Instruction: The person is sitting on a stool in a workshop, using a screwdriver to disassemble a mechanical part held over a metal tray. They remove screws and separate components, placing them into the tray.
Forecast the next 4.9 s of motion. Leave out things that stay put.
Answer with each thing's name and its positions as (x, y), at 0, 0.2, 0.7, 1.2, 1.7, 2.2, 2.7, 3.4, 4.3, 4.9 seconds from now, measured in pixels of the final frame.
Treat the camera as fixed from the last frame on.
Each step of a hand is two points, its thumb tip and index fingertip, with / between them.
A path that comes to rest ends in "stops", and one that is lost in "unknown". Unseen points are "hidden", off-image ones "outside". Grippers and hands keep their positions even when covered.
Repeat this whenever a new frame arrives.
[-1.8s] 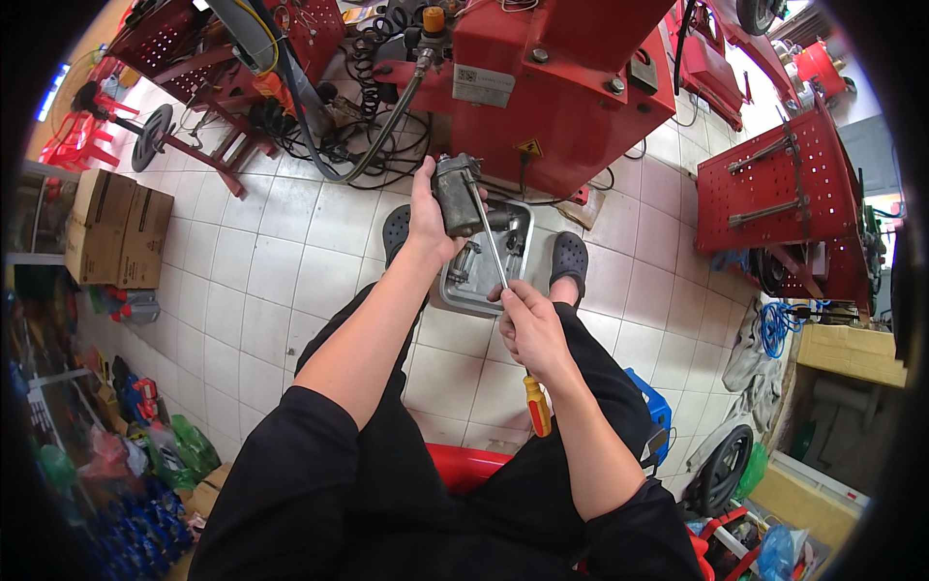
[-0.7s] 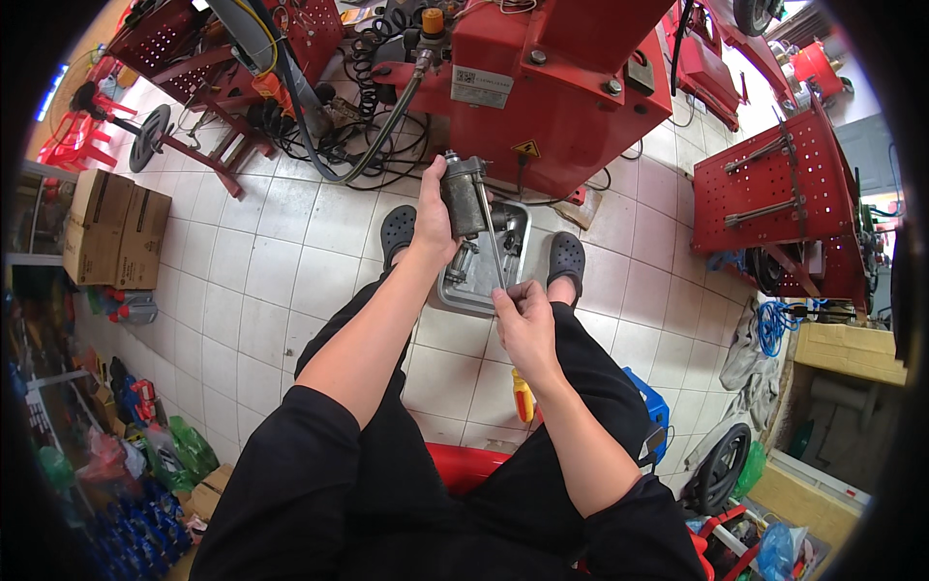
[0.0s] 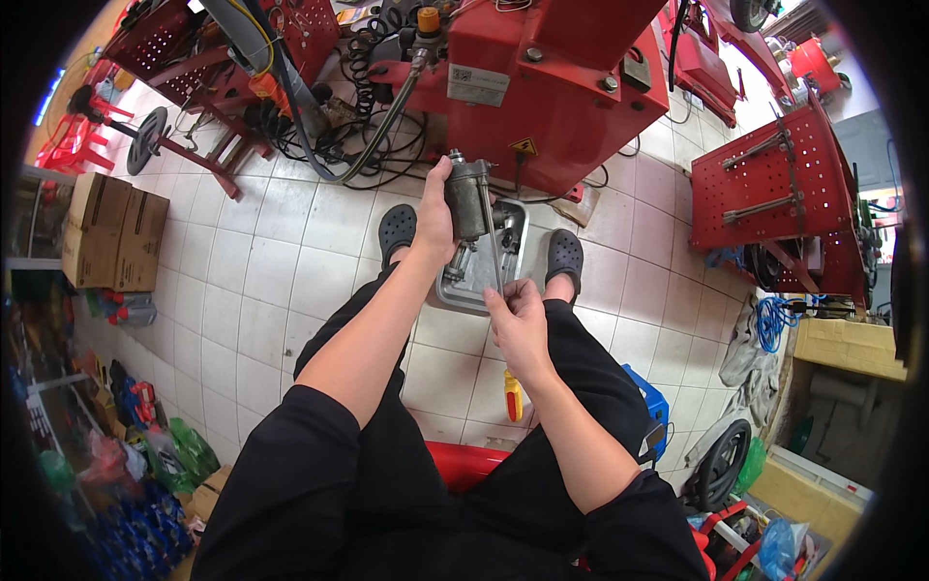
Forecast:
left hand: (438, 158)/(480, 176) (436, 158)/(479, 175) (442, 159)/(484, 180) (446, 161)/(486, 183) (448, 162)/(489, 184) (452, 165)/(490, 186) (454, 166)/(489, 186) stops

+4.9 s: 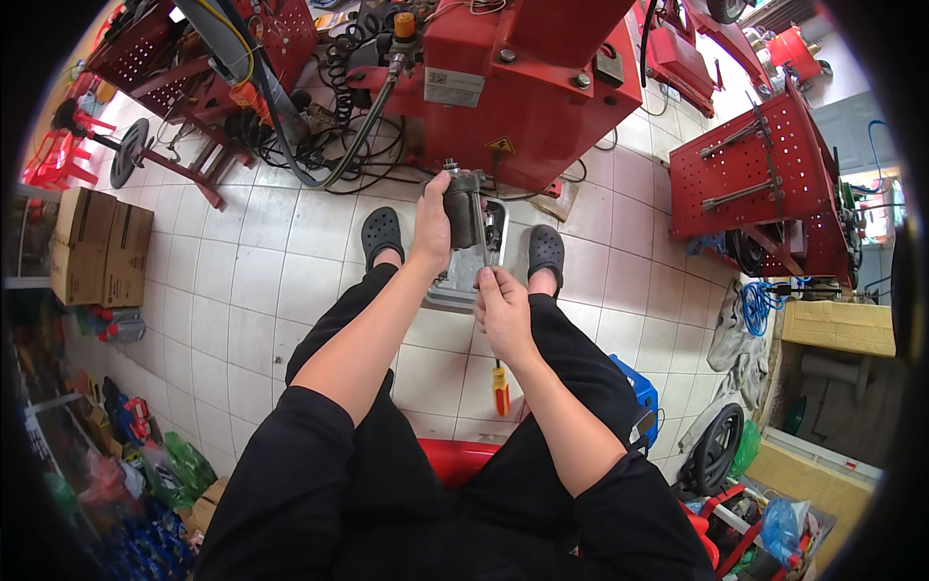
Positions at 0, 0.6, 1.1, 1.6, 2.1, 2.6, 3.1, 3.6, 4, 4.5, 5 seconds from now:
long screwdriver with yellow and red handle: (486, 266) (489, 261) (490, 257) (486, 264) (512, 254) (527, 370) (484, 320) (489, 318) (494, 311) (518, 256) (518, 273)
dark gray cylindrical starter motor: (462, 208) (466, 213) (461, 209) (464, 215) (426, 194) (433, 194) (421, 190) (425, 191) (427, 191) (425, 188) (443, 194)
left hand: (435, 173)/(469, 179) (467, 182)/(474, 181) (446, 172)/(470, 176) (451, 175)/(476, 182) (388, 162)/(448, 166) (395, 164)/(442, 178) (379, 166)/(427, 172) unknown
right hand: (485, 272)/(475, 284) (492, 264)/(487, 288) (492, 260)/(488, 287) (487, 264)/(482, 297) (512, 256)/(499, 282) (499, 324)/(504, 328) (483, 341)/(486, 348) (485, 333)/(485, 342) (491, 325)/(489, 335) (514, 263)/(507, 263) (515, 282)/(502, 282)

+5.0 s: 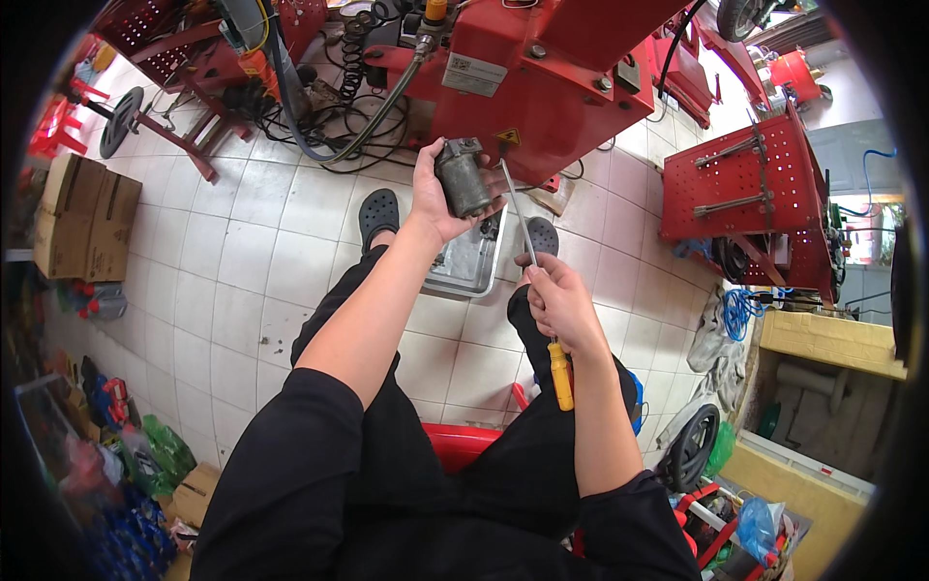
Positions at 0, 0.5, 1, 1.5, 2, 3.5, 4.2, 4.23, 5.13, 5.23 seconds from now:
long screwdriver with yellow and red handle: (533, 260) (522, 264) (519, 263) (520, 265) (504, 270) (488, 264) stops
dark gray cylindrical starter motor: (462, 177) (462, 177) (461, 179) (463, 182) (466, 188) (431, 170) (439, 178) (439, 177) (445, 179) (447, 179)
left hand: (435, 140)/(485, 158) (440, 139)/(486, 158) (437, 139)/(481, 157) (451, 141)/(485, 159) (467, 151)/(487, 163) (402, 147)/(446, 151) (407, 144)/(452, 155) (407, 143)/(452, 155) (416, 142)/(454, 154) (418, 142)/(455, 155)
right hand: (530, 269)/(516, 267) (520, 270)/(506, 268) (518, 271)/(504, 270) (518, 273)/(504, 273) (499, 277)/(492, 272) (485, 278)/(478, 272) stops

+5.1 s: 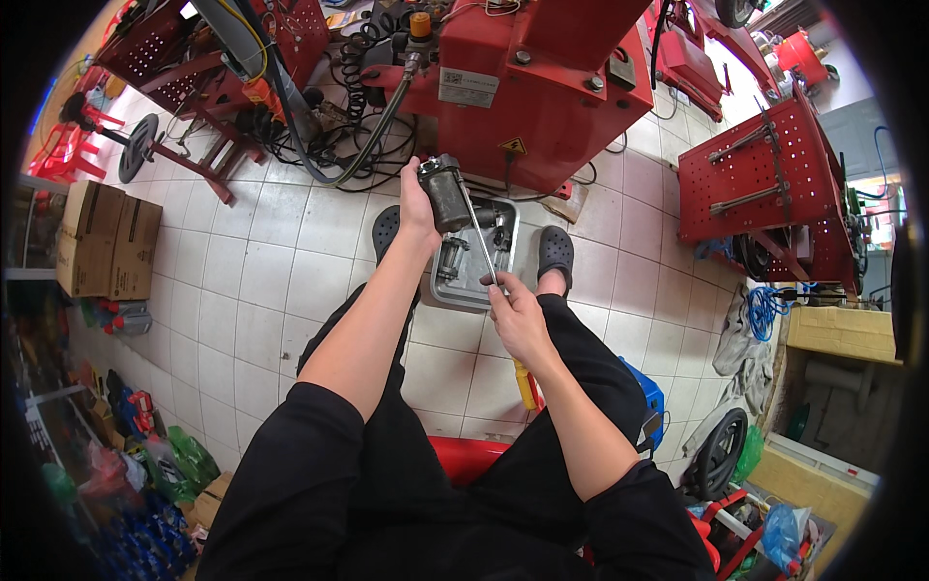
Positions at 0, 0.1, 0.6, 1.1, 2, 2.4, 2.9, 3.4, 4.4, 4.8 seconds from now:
dark gray cylindrical starter motor: (444, 195) (447, 194) (449, 194) (455, 196) (457, 199) (459, 201) (460, 200) (461, 201) (467, 207) (469, 209)
left hand: (413, 160)/(452, 169) (415, 160)/(453, 170) (413, 159)/(453, 169) (419, 161)/(454, 170) (426, 162)/(461, 173) (425, 164)/(460, 174) (425, 165)/(461, 175) (427, 165)/(462, 176) (436, 168)/(467, 180) (436, 170)/(470, 183)

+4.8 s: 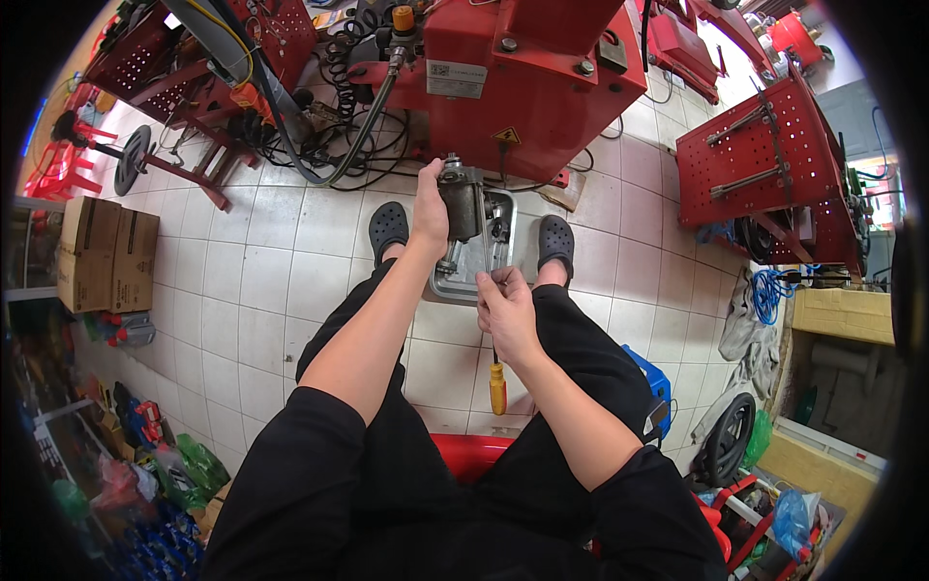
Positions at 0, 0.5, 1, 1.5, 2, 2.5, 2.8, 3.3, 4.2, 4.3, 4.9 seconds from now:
long screwdriver with yellow and red handle: (488, 269) (491, 265) (489, 263) (494, 257) (501, 250) (495, 251) (500, 250) (539, 239) (541, 222) (537, 221) (530, 244)
dark gray cylindrical starter motor: (462, 202) (464, 202) (463, 204) (468, 206) (467, 204) (471, 205) (442, 192) (447, 192) (615, 247) (619, 248) (565, 410)
left hand: (426, 164)/(461, 175) (427, 166)/(457, 175) (429, 165)/(458, 174) (429, 168)/(463, 179) (437, 162)/(466, 171) (431, 164)/(467, 169) (405, 161)/(454, 169) (400, 161)/(447, 166) (517, 278)/(511, 211) (512, 280)/(509, 214) (486, 330)/(469, 274)
right hand: (488, 268)/(478, 279) (488, 269)/(484, 278) (486, 266)/(483, 278) (492, 263)/(482, 278) (501, 254)/(493, 273) (499, 255)/(492, 287) (499, 255)/(508, 268) (534, 251)/(545, 260) (516, 242)/(517, 234) (501, 250)/(507, 239) (501, 280)/(511, 267)

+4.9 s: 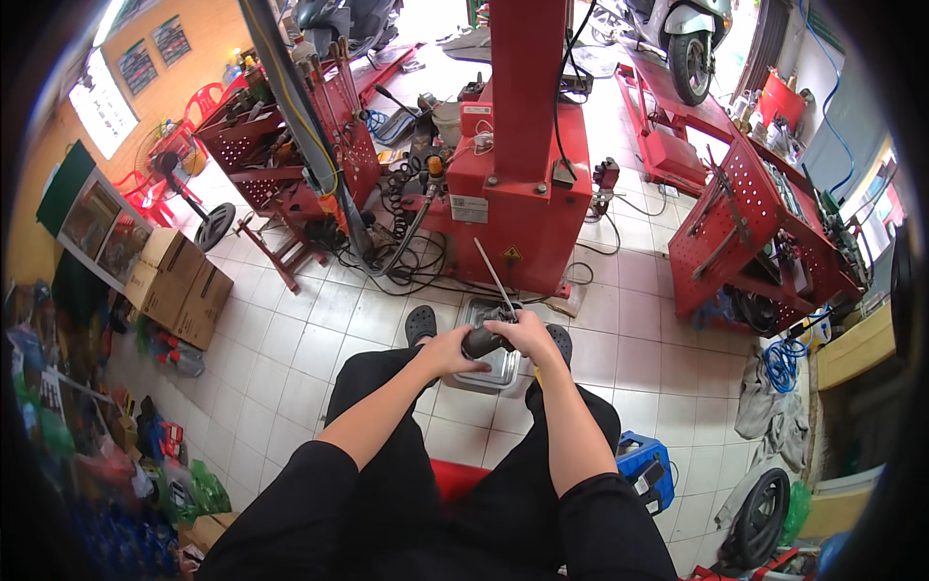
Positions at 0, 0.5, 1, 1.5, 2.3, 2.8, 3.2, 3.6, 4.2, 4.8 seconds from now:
long screwdriver with yellow and red handle: (511, 308) (489, 332) (535, 332) (551, 313) (553, 313) (550, 316) (547, 319) (560, 330) (564, 339) (549, 323)
dark gray cylindrical starter motor: (486, 337) (467, 381) (475, 358) (499, 349) (502, 342) (506, 332) stops
gray cylindrical starter motor: (501, 315) (501, 315) (501, 315) (501, 315) (501, 315) (501, 315) (502, 314) (510, 317) (528, 326) (493, 308)
left hand: (482, 374)/(474, 336) (470, 383)/(465, 357) (475, 385)/(458, 372) (504, 383)/(484, 373) (502, 378)/(488, 374) (493, 325)/(493, 308) (498, 330)/(495, 311) (522, 330)/(514, 328) (533, 342)/(526, 341) (490, 323)/(481, 310)
right hand: (488, 327)/(502, 328) (469, 347)/(492, 348) (521, 334)/(529, 349) (548, 314)/(538, 325) (552, 314)/(539, 324) (544, 318)/(537, 327) (540, 322)/(532, 332) (549, 326)/(543, 333) (554, 327)/(554, 345) (543, 317)/(534, 330)

